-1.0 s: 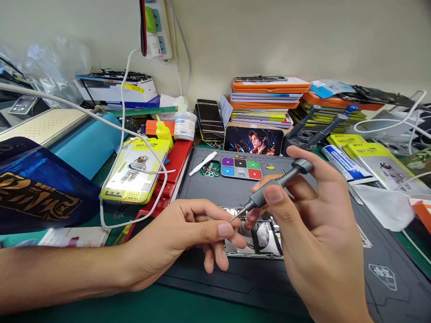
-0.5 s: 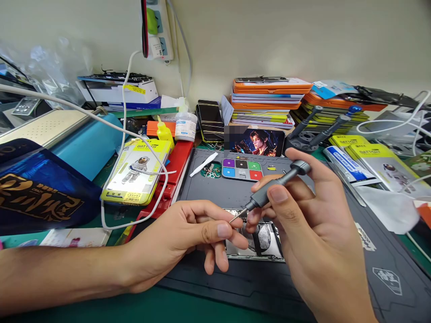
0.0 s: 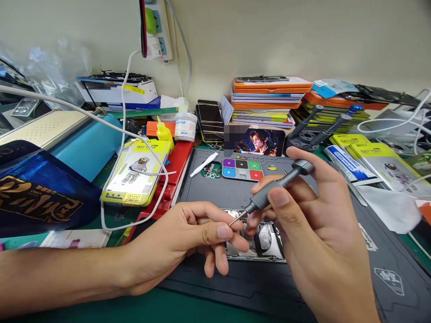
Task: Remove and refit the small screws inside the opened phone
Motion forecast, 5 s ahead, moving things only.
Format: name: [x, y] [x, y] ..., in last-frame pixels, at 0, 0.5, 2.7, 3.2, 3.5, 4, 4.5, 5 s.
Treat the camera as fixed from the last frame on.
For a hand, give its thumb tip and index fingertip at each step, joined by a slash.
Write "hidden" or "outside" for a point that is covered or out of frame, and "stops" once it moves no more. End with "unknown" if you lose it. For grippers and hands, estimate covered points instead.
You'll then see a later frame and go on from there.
gray precision screwdriver: [273, 190] [272, 191] [228, 235] [226, 234] [224, 236] [212, 244] [218, 243] [223, 242]
left hand: [240, 226]/[241, 232] [240, 226]/[243, 232] outside unknown
right hand: [276, 184]/[289, 150] [274, 182]/[288, 149] [227, 250]/[213, 214] [228, 247]/[211, 212] [228, 244]/[210, 211] [223, 244]/[200, 218] [233, 254]/[205, 219] [240, 250]/[210, 218]

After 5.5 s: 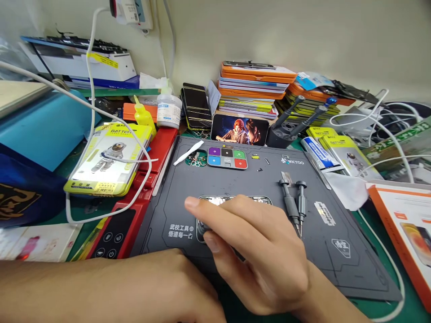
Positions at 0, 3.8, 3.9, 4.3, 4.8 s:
white charging cable: [137, 137] [137, 137] [137, 137] [137, 137] [69, 158]
left hand: outside outside outside outside [110, 233]/[136, 215]
right hand: [216, 231]/[189, 201] [207, 227]/[178, 201] [204, 229]/[180, 204] [198, 238]/[175, 205] [180, 250]/[177, 213]

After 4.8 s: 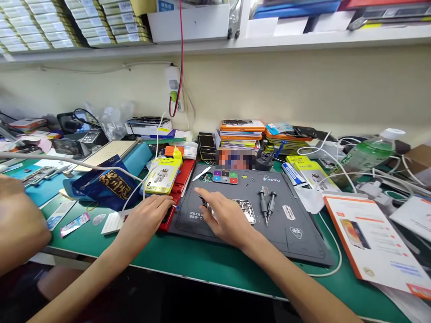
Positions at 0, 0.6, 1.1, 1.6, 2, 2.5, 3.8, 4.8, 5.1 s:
gray precision screwdriver: [205, 204] [204, 204] [209, 200] [256, 171] [261, 180] [255, 186] [249, 186] [242, 193] [242, 193]
opened phone: [234, 208] [234, 208] [234, 208] [230, 213] [230, 216] [227, 212] [224, 209] stops
white charging cable: [135, 178] [111, 172] [172, 167] stops
left hand: [166, 207]/[174, 204] [157, 194]/[159, 192] [192, 197]/[197, 194] [226, 206]/[222, 199] [225, 223]/[230, 202] [220, 217]/[233, 207] [220, 217]/[234, 212] stops
right hand: [196, 215]/[195, 199] [196, 215]/[195, 200] [206, 204]/[200, 185] [255, 169]/[258, 154] [261, 177]/[264, 163] [254, 191]/[256, 171] [248, 193]/[250, 173] [241, 201]/[240, 178] [242, 202]/[241, 179]

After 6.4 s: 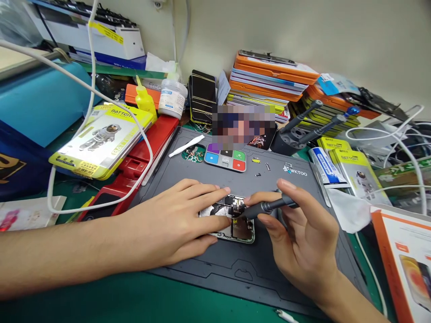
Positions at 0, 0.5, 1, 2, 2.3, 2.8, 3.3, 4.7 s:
gray precision screwdriver: [265, 206] [263, 207] [265, 205] [258, 217] [258, 214] stops
right hand: [259, 213]/[278, 180] [259, 215]/[276, 181] [262, 212]/[278, 179] [262, 232]/[273, 201] [258, 227]/[275, 194] [257, 225]/[276, 191] [260, 222]/[280, 188] [272, 224]/[285, 189]

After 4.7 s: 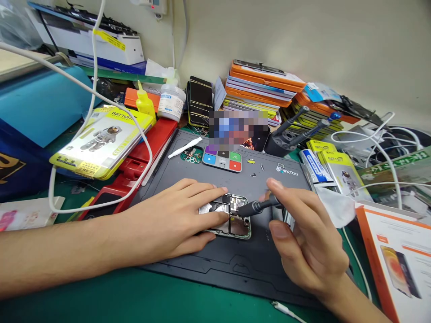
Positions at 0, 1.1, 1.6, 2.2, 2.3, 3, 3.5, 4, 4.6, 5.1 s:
gray precision screwdriver: [256, 207] [271, 203] [269, 211] [256, 215] [257, 215] [267, 220] [264, 222] [267, 210] [261, 219] [262, 232]
left hand: [212, 228]/[225, 219] [221, 236]/[230, 213] [218, 223]/[214, 227] [214, 223]/[212, 231] [214, 223]/[213, 230] [218, 226]/[220, 224] [219, 230]/[221, 227] [215, 229]/[212, 233] [220, 231]/[214, 232] [218, 234]/[221, 231]
right hand: [267, 218]/[277, 183] [260, 215]/[289, 174] [263, 223]/[285, 186] [252, 225]/[266, 191] [254, 225]/[262, 193] [255, 228]/[282, 192] [256, 232]/[283, 200] [262, 218]/[279, 181] [267, 234]/[264, 199] [252, 240]/[272, 208]

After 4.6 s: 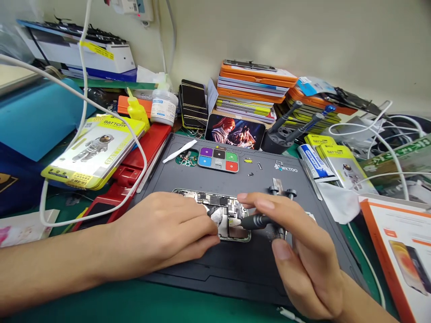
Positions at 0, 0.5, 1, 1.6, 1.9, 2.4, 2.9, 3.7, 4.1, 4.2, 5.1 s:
gray precision screwdriver: [256, 221] [256, 234] [292, 202] [263, 207] [262, 206] [257, 212] [259, 209] [256, 230] [284, 218] [287, 216] [272, 217]
left hand: [216, 235]/[210, 236] [214, 238]/[217, 235] [210, 230]/[213, 232] [208, 226]/[209, 234] [208, 227]/[208, 235] [208, 227]/[207, 235] [213, 228]/[210, 230] [212, 231]/[215, 230] [211, 230]/[214, 231] [210, 228]/[213, 231] [208, 224]/[211, 230]
right hand: [265, 235]/[255, 200] [249, 243]/[263, 209] [279, 209]/[317, 167] [258, 213]/[266, 178] [254, 212]/[262, 179] [260, 220]/[251, 190] [262, 220]/[265, 182] [249, 238]/[259, 215] [272, 224]/[294, 188] [275, 220]/[294, 184] [267, 225]/[276, 193]

